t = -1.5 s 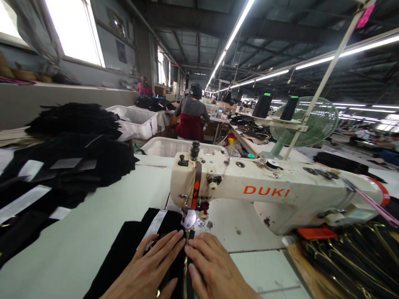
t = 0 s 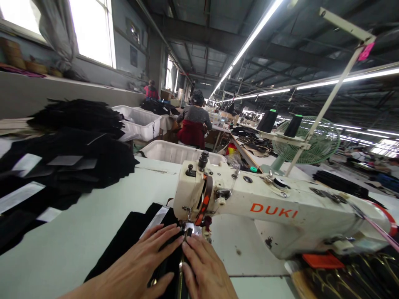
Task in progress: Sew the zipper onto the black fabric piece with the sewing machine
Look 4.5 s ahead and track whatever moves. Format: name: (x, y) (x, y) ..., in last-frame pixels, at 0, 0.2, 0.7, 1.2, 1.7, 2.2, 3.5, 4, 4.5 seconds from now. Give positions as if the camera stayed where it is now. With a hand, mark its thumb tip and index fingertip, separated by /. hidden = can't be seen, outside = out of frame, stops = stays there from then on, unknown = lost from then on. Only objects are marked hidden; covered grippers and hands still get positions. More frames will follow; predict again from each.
black fabric piece with white label: (138, 248) (139, 244) (123, 298) (141, 282) outside outside (119, 295) hidden hidden
black zipper with gold teeth: (181, 267) (182, 265) outside (199, 292) outside outside outside (181, 265) (182, 274)
left hand: (166, 269)/(185, 238) (167, 267)/(185, 237) outside (146, 286)/outside outside outside outside unknown
right hand: (184, 266)/(182, 243) (184, 263)/(182, 241) outside (220, 296)/(206, 292) outside outside (203, 285)/(179, 259) (198, 259)/(180, 244) (197, 263)/(190, 243)

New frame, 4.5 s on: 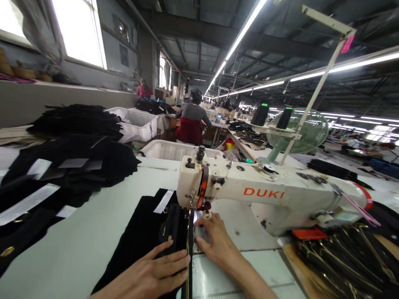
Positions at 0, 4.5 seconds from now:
right hand: (201, 244)/(193, 228) (195, 232)/(199, 238)

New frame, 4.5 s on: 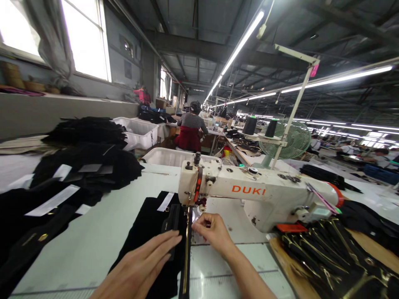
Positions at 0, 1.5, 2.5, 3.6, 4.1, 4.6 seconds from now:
left hand: (170, 250)/(187, 231) (183, 210)/(184, 217) (184, 210)/(185, 215) (185, 212)/(189, 217) (187, 213)/(190, 217) (182, 210)/(186, 216)
right hand: (193, 224)/(196, 230) (199, 213)/(200, 219) (202, 213)/(199, 216) (191, 210)/(194, 219) (192, 210)/(193, 220) unknown

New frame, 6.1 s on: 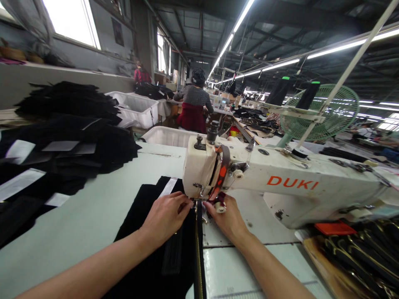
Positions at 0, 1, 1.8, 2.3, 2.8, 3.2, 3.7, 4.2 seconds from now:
black fabric piece with white label: (156, 239) (157, 241) (118, 245) (116, 234) stops
black zipper with gold teeth: (199, 253) (199, 253) (172, 269) (169, 253) stops
left hand: (190, 202)/(191, 208) (191, 202)/(192, 208) (181, 205)/(182, 214) (190, 203)/(192, 209) (190, 210)/(195, 217) (188, 205)/(195, 210) (191, 206)/(196, 211) (187, 204)/(191, 211)
right hand: (206, 202)/(205, 204) (199, 203)/(197, 202) (170, 257)/(166, 229) (209, 204)/(208, 212) (207, 204)/(205, 213) (196, 202)/(199, 212) (201, 203)/(197, 209) (209, 201)/(207, 206)

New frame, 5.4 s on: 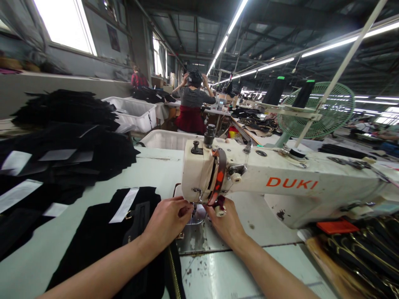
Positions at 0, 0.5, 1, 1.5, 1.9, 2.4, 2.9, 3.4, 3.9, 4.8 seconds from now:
right hand: (207, 204)/(208, 210) (206, 205)/(209, 211) (205, 205)/(207, 210) (204, 206)/(208, 211) (204, 207)/(206, 210) (205, 206)/(207, 210) (201, 209)/(203, 212) (199, 208)/(197, 208) (201, 208)/(198, 208) (203, 209)/(200, 206)

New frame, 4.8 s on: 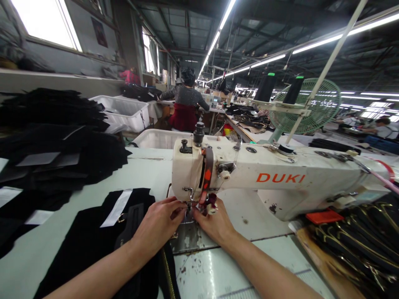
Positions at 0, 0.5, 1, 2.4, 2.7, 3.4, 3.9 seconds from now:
left hand: (183, 208)/(190, 212) (184, 212)/(188, 214) (189, 217)/(196, 222) (186, 207)/(185, 212) (184, 208)/(185, 213) (188, 208)/(188, 214) (190, 209)/(188, 211)
right hand: (196, 208)/(194, 205) (270, 191)/(274, 204) unknown

